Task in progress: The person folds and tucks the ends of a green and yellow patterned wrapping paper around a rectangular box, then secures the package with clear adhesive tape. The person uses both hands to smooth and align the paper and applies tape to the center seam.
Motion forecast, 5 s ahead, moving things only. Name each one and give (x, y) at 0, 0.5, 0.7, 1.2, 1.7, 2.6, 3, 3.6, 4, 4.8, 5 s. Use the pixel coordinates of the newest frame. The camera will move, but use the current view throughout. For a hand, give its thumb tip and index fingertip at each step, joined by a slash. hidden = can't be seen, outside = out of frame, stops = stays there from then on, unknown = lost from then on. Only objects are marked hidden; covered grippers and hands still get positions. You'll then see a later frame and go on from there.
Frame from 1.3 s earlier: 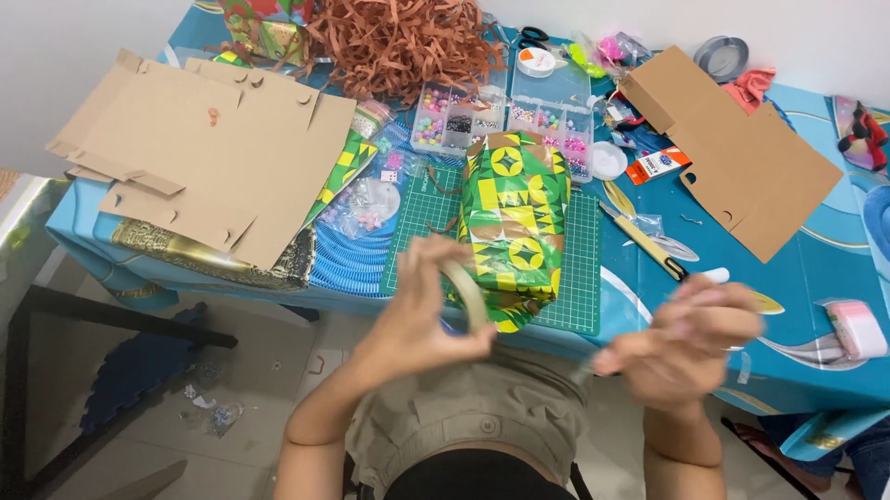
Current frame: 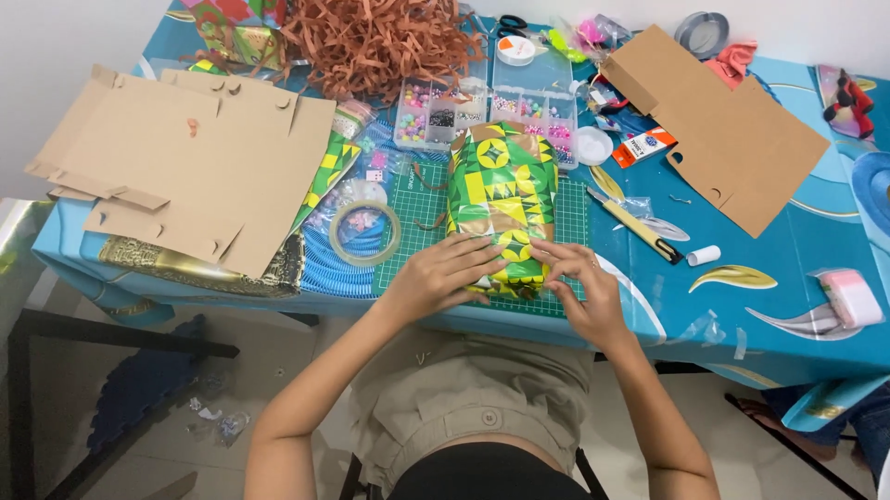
left hand: (494, 298)/(508, 263) (498, 271)/(494, 251) (500, 268)/(502, 260) (499, 267)/(500, 252) (502, 268)/(502, 262) (497, 264)/(473, 256) (498, 264)/(467, 261) (498, 264)/(466, 265) (499, 264)/(465, 263) stops
right hand: (546, 275)/(547, 282) (541, 277)/(542, 284) (540, 277)/(539, 283) (525, 286)/(530, 292) (513, 248)/(515, 249) (497, 248)/(501, 253) (505, 242)/(506, 242) (493, 245)/(503, 243) (492, 249)/(498, 248) (516, 273)/(492, 258) (535, 266)/(495, 256)

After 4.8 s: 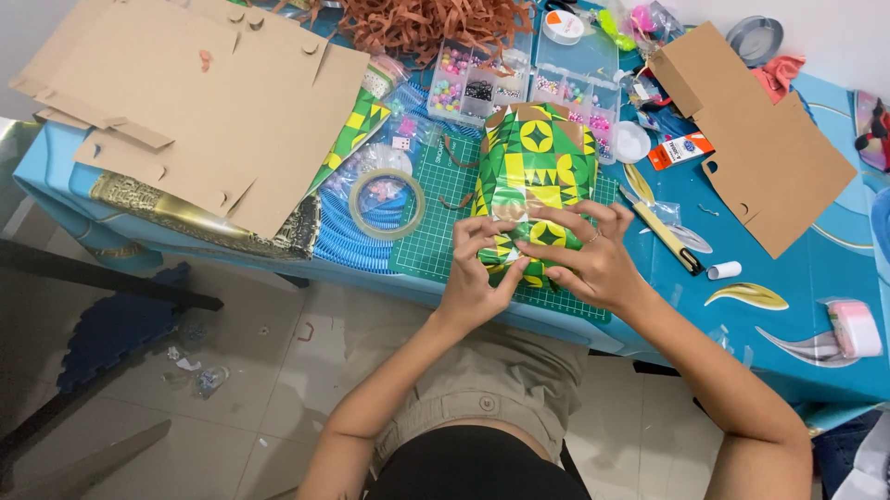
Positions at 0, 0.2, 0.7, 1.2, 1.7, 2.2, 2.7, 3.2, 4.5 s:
box wrapped in green and yellow paper: (535, 194) (534, 198) (535, 201) (535, 209) (539, 217) (556, 221) (535, 256) (526, 262) (530, 273)
left hand: (526, 258)/(495, 248) (523, 259)/(496, 246) (526, 262)/(497, 243) (494, 260)/(465, 217) (484, 263)/(437, 212) (506, 295)/(465, 243) (430, 290)/(449, 283) (443, 281)/(475, 206) (457, 284)/(477, 265)
right hand: (547, 270)/(520, 250) (570, 266)/(522, 248) (583, 264)/(524, 240) (535, 313)/(591, 217) (613, 310)/(667, 229) (618, 262)/(646, 217) (571, 280)/(554, 233) (563, 305)/(584, 213) (580, 298)/(518, 278)

